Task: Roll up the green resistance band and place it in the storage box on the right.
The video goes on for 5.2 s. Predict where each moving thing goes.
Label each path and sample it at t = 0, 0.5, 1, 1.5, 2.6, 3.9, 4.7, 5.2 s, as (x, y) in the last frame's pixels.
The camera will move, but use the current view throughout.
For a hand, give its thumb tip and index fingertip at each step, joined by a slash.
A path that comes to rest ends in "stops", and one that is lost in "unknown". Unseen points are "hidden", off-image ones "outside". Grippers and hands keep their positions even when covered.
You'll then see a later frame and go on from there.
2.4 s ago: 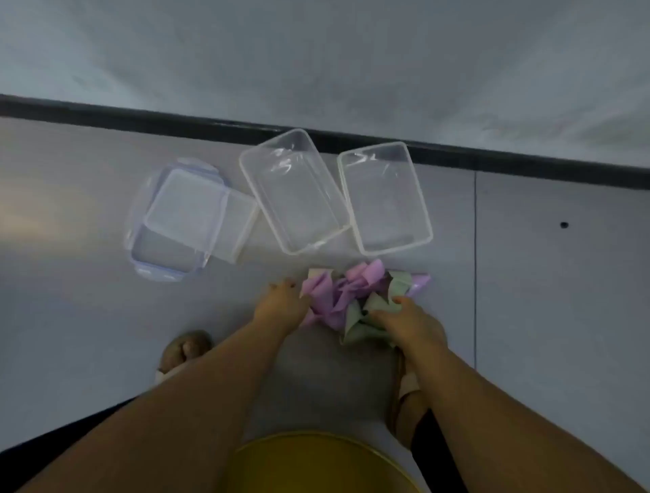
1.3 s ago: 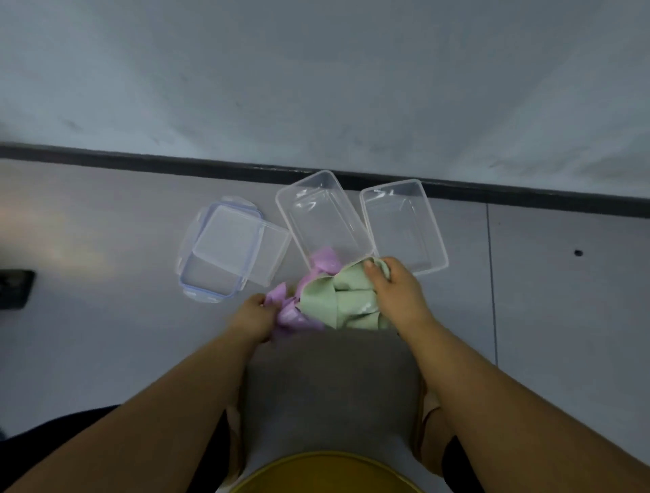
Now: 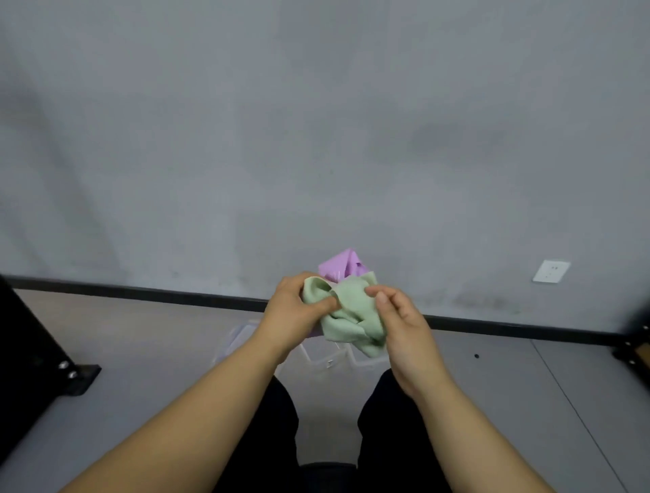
green resistance band: (350, 310) (359, 324) (365, 303) (358, 314) (360, 285) (334, 269) (298, 268) (321, 263)
tangled bunch of purple and green bands: (343, 272) (365, 271) (347, 276) (339, 301) (339, 352) (344, 350) (348, 326) (352, 339)
left hand: (344, 299)/(338, 289) (365, 303)/(354, 285) (314, 273)/(318, 278) (314, 292)/(320, 301) (383, 328)/(354, 262) (319, 246)/(337, 266) (278, 242)/(313, 260) (301, 243)/(332, 267)
right hand: (379, 293)/(365, 291) (353, 303)/(366, 280) (413, 281)/(402, 287) (415, 286)/(410, 281) (372, 269)/(363, 275) (392, 289)/(371, 273) (413, 293)/(416, 286) (395, 297)/(391, 306)

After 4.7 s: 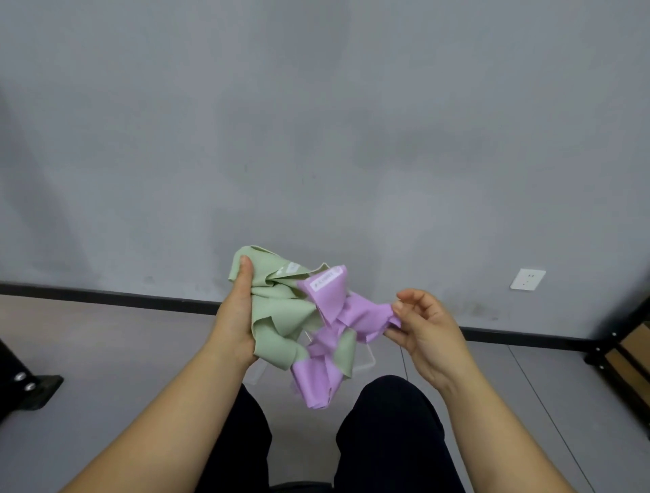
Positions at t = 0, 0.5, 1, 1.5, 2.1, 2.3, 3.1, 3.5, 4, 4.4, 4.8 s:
green resistance band: (272, 280) (296, 275) (346, 327) (289, 286) (321, 284) (320, 282) (321, 298) (314, 297) (309, 295) (315, 329) (316, 340)
tangled bunch of purple and green bands: (323, 341) (326, 357) (387, 368) (393, 352) (373, 395) (378, 408) (376, 393) (277, 343) (287, 399) (280, 380) (283, 405)
left hand: (250, 252)/(288, 270) (274, 254)/(307, 279) (334, 295)/(348, 281) (257, 256)/(275, 256) (295, 246)/(307, 244) (292, 250)/(306, 249) (309, 280)/(308, 282) (283, 254)/(278, 264) (289, 261)/(298, 271) (304, 274)/(301, 263) (321, 278)/(323, 278)
right hand: (391, 306)/(394, 299) (372, 313)/(367, 322) (362, 279)/(366, 283) (431, 273)/(429, 280) (355, 296)/(335, 310) (356, 295)/(344, 295) (323, 273)/(333, 237) (325, 249)/(325, 237) (326, 287)/(324, 260) (334, 288)/(325, 287) (318, 297)/(319, 299)

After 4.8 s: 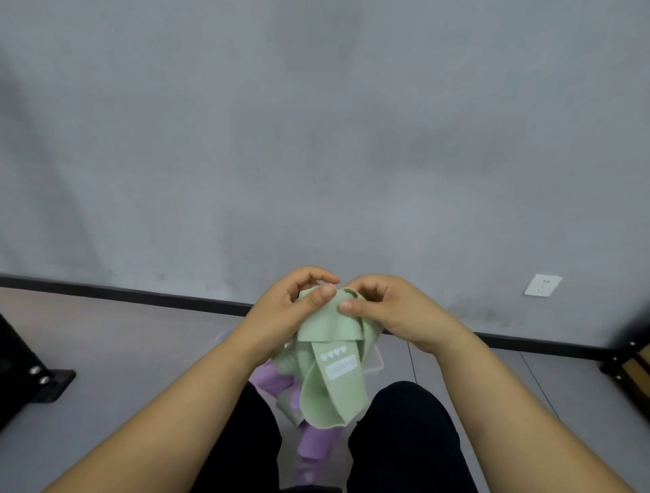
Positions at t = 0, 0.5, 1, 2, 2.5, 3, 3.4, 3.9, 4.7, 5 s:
green resistance band: (333, 346) (337, 303) (331, 346) (350, 333) (339, 387) (355, 358) (348, 356) (362, 337) (364, 329) (385, 326)
tangled bunch of purple and green bands: (300, 412) (327, 381) (299, 427) (306, 405) (303, 439) (342, 455) (344, 463) (348, 437) (282, 415) (301, 396)
left hand: (340, 283)/(341, 282) (310, 278)/(306, 291) (327, 294)/(332, 303) (297, 271)/(297, 283) (348, 285)/(347, 292) (313, 305)/(340, 301) (330, 306)/(351, 318) (327, 351)/(343, 321) (284, 301)/(301, 328) (293, 331)/(297, 340)
right hand: (335, 302)/(335, 303) (401, 262)/(394, 274) (350, 314)/(348, 315) (408, 306)/(408, 310) (333, 325)/(327, 318) (374, 284)/(367, 293) (377, 276)/(365, 279) (365, 272)/(360, 273) (397, 278)/(395, 285) (383, 283)/(379, 290)

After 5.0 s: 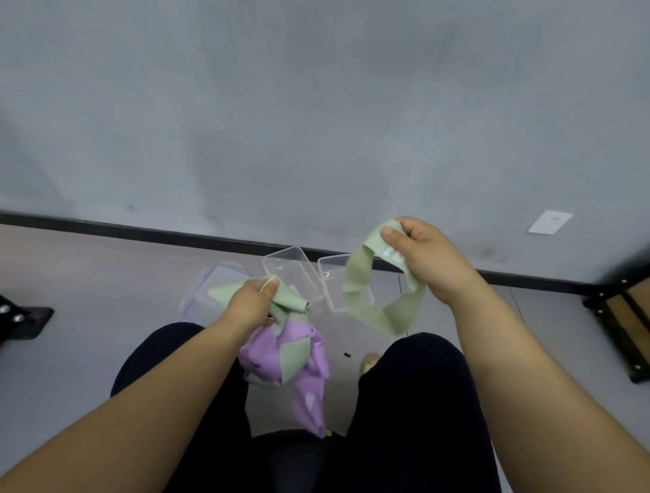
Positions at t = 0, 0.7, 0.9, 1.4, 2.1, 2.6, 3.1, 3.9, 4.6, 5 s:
green resistance band: (382, 280) (350, 288) (349, 286) (318, 268) (313, 274) (325, 267) (335, 288) (342, 302) (318, 247) (318, 242)
tangled bunch of purple and green bands: (284, 346) (318, 336) (327, 333) stops
left hand: (274, 278)/(279, 287) (351, 283)/(350, 275) (320, 272)/(320, 287) (226, 242)/(229, 243) (222, 242)/(228, 247) (223, 251)/(226, 260) (239, 303)/(252, 294) (344, 244)/(344, 241) (317, 216)/(322, 214) (310, 224)/(318, 219)
right hand: (382, 227)/(377, 236) (362, 240)/(348, 226) (387, 280)/(363, 230) (395, 258)/(393, 245) (409, 252)/(400, 251) (423, 259)/(420, 261) (428, 266)/(419, 252) (346, 251)/(345, 241) (328, 217)/(324, 213) (325, 225)/(318, 220)

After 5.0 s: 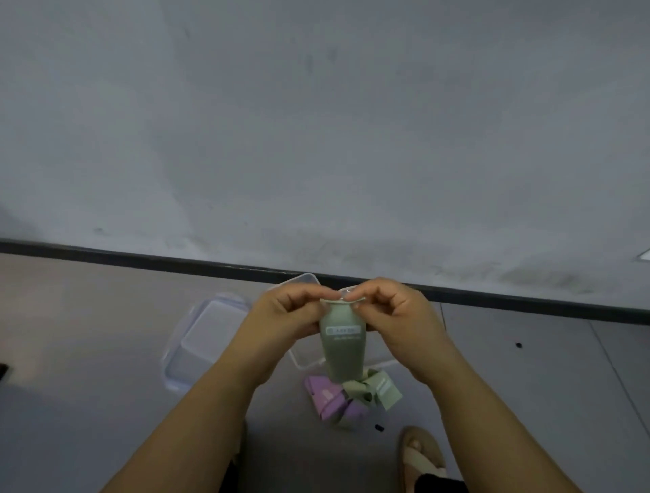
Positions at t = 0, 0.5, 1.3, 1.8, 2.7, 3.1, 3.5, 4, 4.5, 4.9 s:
green resistance band: (343, 338) (322, 328) (336, 323) (342, 314) (332, 313) (351, 323) (343, 312) (351, 312) (351, 310) (344, 316)
left hand: (329, 302)/(343, 295) (329, 295)/(335, 283) (337, 289)/(342, 280) (341, 292)/(340, 281) (337, 286)/(343, 277) (350, 296)/(349, 284) (344, 295)/(350, 296) (344, 285)/(353, 287) (347, 284)/(354, 272) (347, 278)/(351, 277)
right hand: (354, 302)/(343, 299) (343, 287)/(334, 282) (346, 287)/(338, 285) (343, 289)/(341, 280) (347, 285)/(340, 279) (356, 272)/(348, 280) (357, 278)/(352, 274) (360, 273)/(358, 271) (358, 279)/(354, 269) (361, 281)/(350, 275)

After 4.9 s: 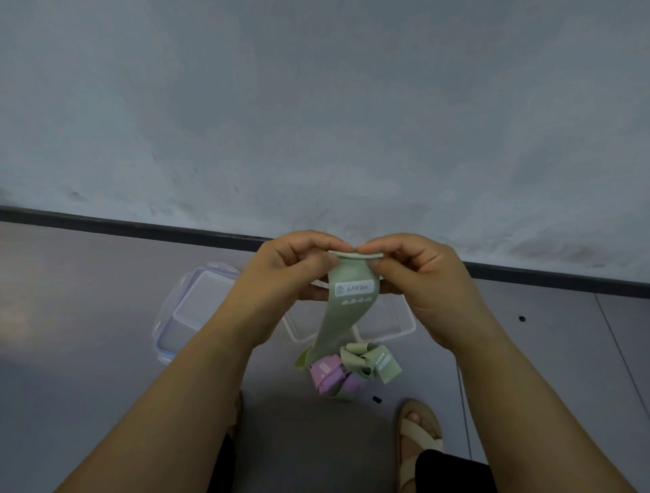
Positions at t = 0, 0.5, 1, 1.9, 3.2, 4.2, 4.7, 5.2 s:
green resistance band: (347, 300) (345, 294) (349, 303) (344, 294) (348, 294) (349, 290) (341, 289) (343, 286)
left hand: (352, 255)/(357, 254) (347, 261)/(353, 252) (342, 266)/(351, 255) (349, 264)/(350, 248) (348, 269)/(349, 246) (344, 270)/(347, 242) (345, 271)/(348, 252) (342, 262)/(347, 250)
right hand: (367, 258)/(356, 252) (357, 253)/(346, 254) (355, 263)/(349, 250) (354, 254)/(348, 253) (353, 261)/(350, 246) (357, 259)/(354, 248) (349, 274)/(352, 253) (355, 265)/(353, 247)

